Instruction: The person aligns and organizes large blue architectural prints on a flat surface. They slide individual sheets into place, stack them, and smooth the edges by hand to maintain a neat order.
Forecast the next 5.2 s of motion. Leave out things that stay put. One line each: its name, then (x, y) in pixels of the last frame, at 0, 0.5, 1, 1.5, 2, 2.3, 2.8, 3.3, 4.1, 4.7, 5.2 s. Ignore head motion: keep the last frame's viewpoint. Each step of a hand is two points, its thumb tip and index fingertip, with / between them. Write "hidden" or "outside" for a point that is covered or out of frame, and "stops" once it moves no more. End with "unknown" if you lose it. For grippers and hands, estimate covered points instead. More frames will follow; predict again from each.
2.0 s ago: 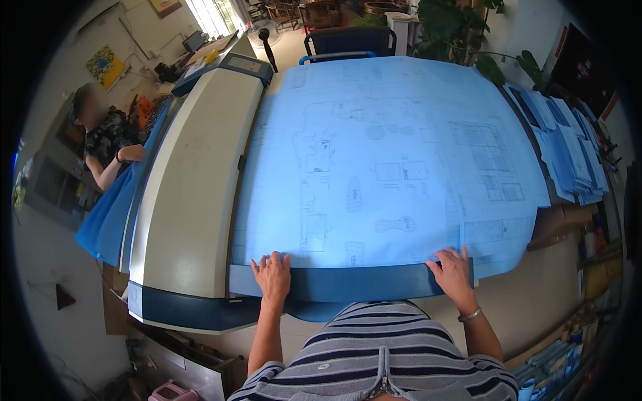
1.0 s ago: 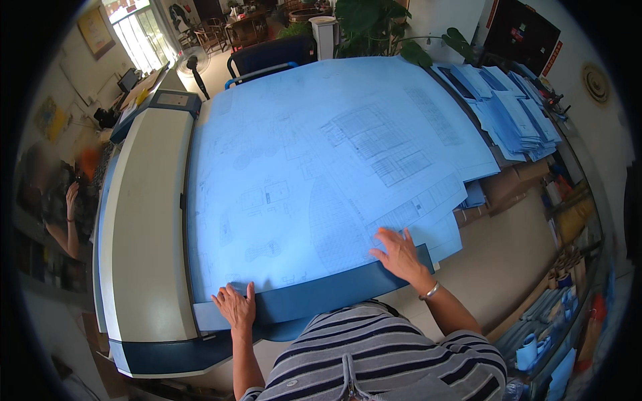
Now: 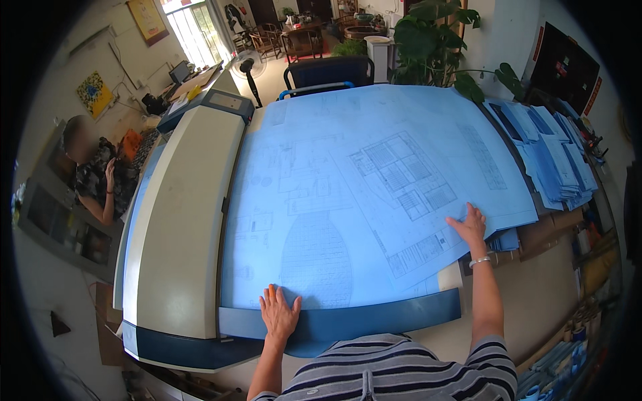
large blue site-plan print: (276, 200) (269, 196) (265, 199) (260, 200) (254, 204) (248, 208) hidden hidden hidden hidden hidden
small blue floor-plan print: (406, 181) (406, 180) (406, 181) (407, 181) (409, 186) (407, 187) (417, 189) (388, 223) (379, 172) (331, 156) (310, 232)
left hand: (298, 299)/(277, 288) (297, 299)/(276, 289) (296, 299)/(276, 287) (296, 298)/(276, 288) (294, 298)/(278, 287) (293, 301)/(277, 289) (326, 294)/(313, 276) (335, 248)/(334, 252) (310, 269)/(307, 267) (317, 271)/(304, 262) (334, 274)/(320, 259)
right hand: (447, 222)/(470, 204) (449, 222)/(472, 202) (450, 223)/(471, 203) (451, 223)/(470, 202) (457, 215)/(476, 198) (476, 226)/(490, 225) (454, 240)/(457, 239) (437, 259)/(436, 247) (407, 221)/(405, 209) (363, 201)/(362, 188) (397, 266)/(396, 250)

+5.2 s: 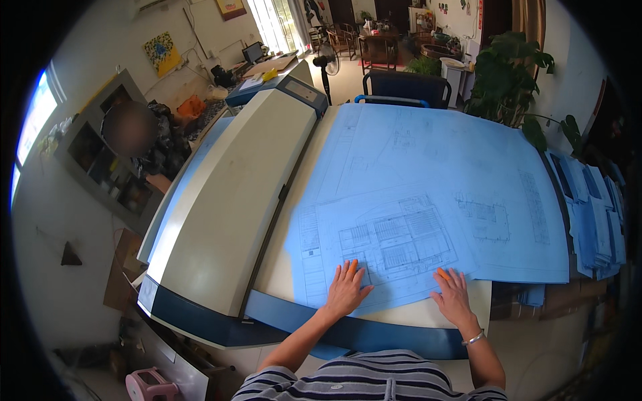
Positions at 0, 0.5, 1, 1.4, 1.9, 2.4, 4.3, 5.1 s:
small blue floor-plan print: (381, 246) (385, 260) (379, 267) (376, 268) (351, 264) (338, 260) (284, 242) hidden
large blue print with building outlines: (426, 175) (426, 175) (426, 175) (426, 175) (426, 175) (426, 175) (453, 182) (440, 185)
left hand: (371, 287)/(361, 269) (362, 300)/(353, 284) (357, 305)/(346, 289) (344, 303)/(335, 291) (315, 293)/(308, 286) (303, 288)/(294, 281) (306, 292)/(299, 280) (358, 259)/(363, 249)
right hand: (431, 295)/(435, 279) (434, 311)/(438, 299) (432, 317)/(434, 306) (423, 320)/(424, 310) (389, 324)/(394, 308) (373, 328)/(377, 309) (442, 274)/(441, 262) (449, 274)/(443, 270)

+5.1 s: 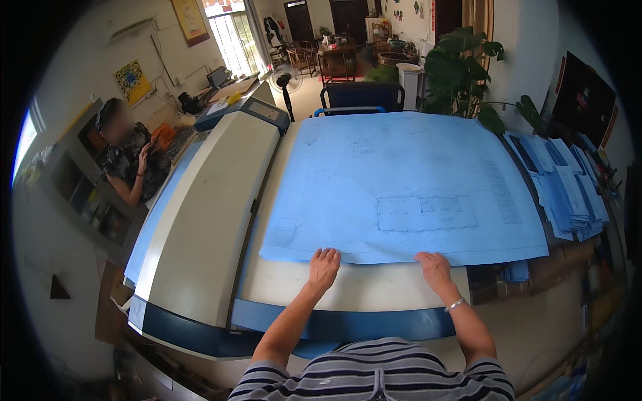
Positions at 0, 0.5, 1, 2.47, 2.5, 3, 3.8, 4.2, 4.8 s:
large blue print with building outlines: (393, 175) (393, 198) (396, 205) (399, 209) (399, 210) (399, 209) (400, 211) (401, 207) (401, 205)
left hand: (334, 261)/(338, 251) (314, 297)/(317, 286) (314, 295)/(308, 285) (312, 302)/(303, 295) (311, 302)/(303, 295) (313, 302)/(301, 291) (316, 297)/(301, 284) (320, 299)/(308, 286) (319, 305)/(308, 292)
right hand: (424, 262)/(418, 259) (420, 298)/(422, 288) (432, 305)/(435, 297) (446, 303)/(454, 303) (446, 303)/(454, 302) (443, 303)/(451, 291) (445, 293)/(452, 280) (445, 293)/(449, 282) (445, 301)/(450, 289)

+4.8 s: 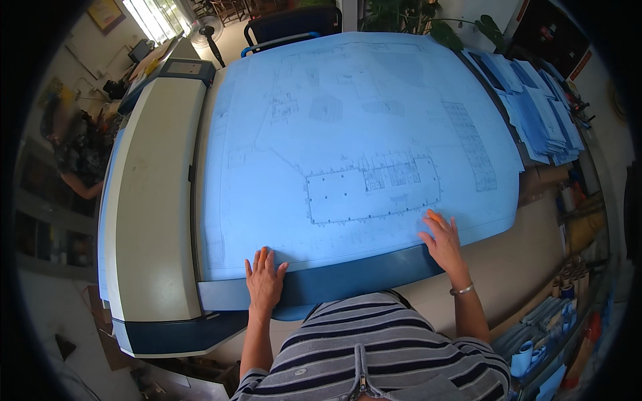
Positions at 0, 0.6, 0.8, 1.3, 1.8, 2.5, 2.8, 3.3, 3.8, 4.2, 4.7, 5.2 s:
large blue print with building outlines: (349, 135) (351, 136) (353, 135) (349, 141) (340, 142) (348, 143) (348, 142) (347, 139) (347, 137) (349, 139) (359, 136) (389, 129)
left hand: (284, 264)/(269, 252) (285, 264)/(269, 253) (286, 261)/(271, 251) (285, 269)/(270, 260) (288, 268)/(273, 262) (283, 268)/(269, 262) (280, 267)/(266, 261) (277, 264)/(265, 262) (274, 259)/(262, 264) (300, 256)/(282, 254) (342, 250)/(323, 245) (383, 240)/(364, 237)
right hand: (420, 235)/(423, 222) (412, 219)/(421, 205) (419, 230)/(426, 214) (411, 246)/(416, 235) (420, 247)/(425, 234) (420, 245)/(424, 236) (422, 243)/(425, 234) (421, 243)/(424, 233) (420, 245)/(421, 233) (428, 247)/(426, 237) (458, 239)/(455, 229) (487, 229)/(484, 219)

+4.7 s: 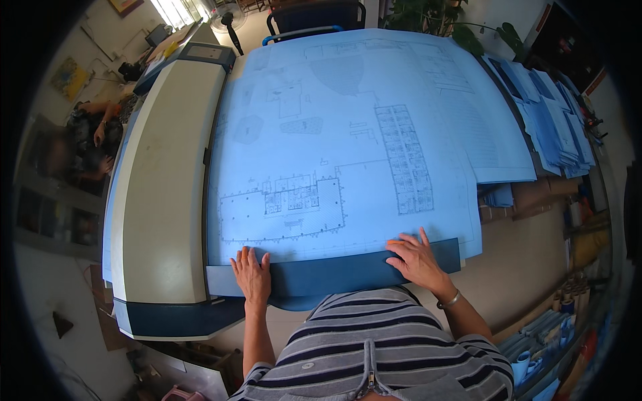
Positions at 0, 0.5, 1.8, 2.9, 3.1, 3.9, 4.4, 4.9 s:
large blue print with building outlines: (271, 148) (297, 139) (307, 147) (283, 142) (283, 142) hidden hidden hidden
large blue landscape-plan print: (481, 125) (481, 125) (481, 125) (479, 92) (483, 97) (473, 113) (474, 120) (464, 123)
left hand: (265, 256)/(250, 249) (304, 252)/(287, 247) (319, 249)/(302, 243) (372, 231)/(359, 213) (369, 213)/(363, 191) (329, 234)/(334, 220) (325, 238)/(317, 225) (325, 236)/(316, 226)
right hand: (389, 262)/(389, 249) (434, 253)/(432, 241) (464, 192)/(460, 179) (463, 178)/(461, 178) (466, 185)/(462, 185) (469, 221)/(469, 219) (475, 220)/(475, 207) (441, 204)/(436, 191)

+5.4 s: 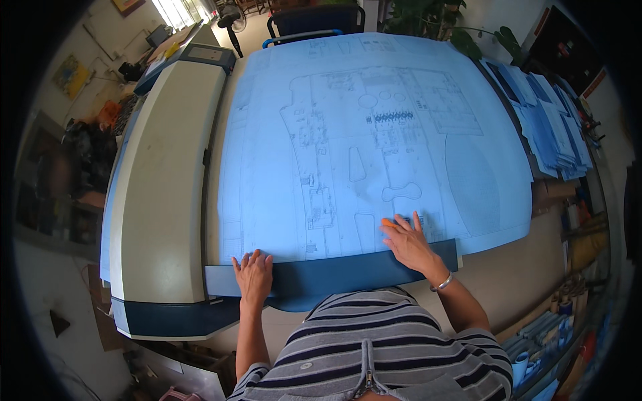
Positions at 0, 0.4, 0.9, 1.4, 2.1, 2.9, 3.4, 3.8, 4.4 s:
large blue landscape-plan print: (373, 143) (372, 147) (370, 147) (363, 147) (358, 148) (331, 148) (286, 157) (265, 160) (234, 170)
left hand: (269, 258)/(262, 256) (271, 255)/(262, 253) (270, 256)/(262, 251) (262, 255)/(254, 253) (264, 255)/(254, 252) (253, 245)/(237, 248) (273, 248)/(258, 241) (272, 250)/(258, 244) (276, 253)/(262, 244)
right hand: (386, 242)/(384, 229) (386, 242)/(386, 230) (386, 243)/(386, 230) (378, 246)/(377, 233) (376, 247)/(375, 233) (351, 246)/(341, 240) (364, 255)/(357, 238) (371, 259)/(364, 241) (391, 259)/(385, 242)

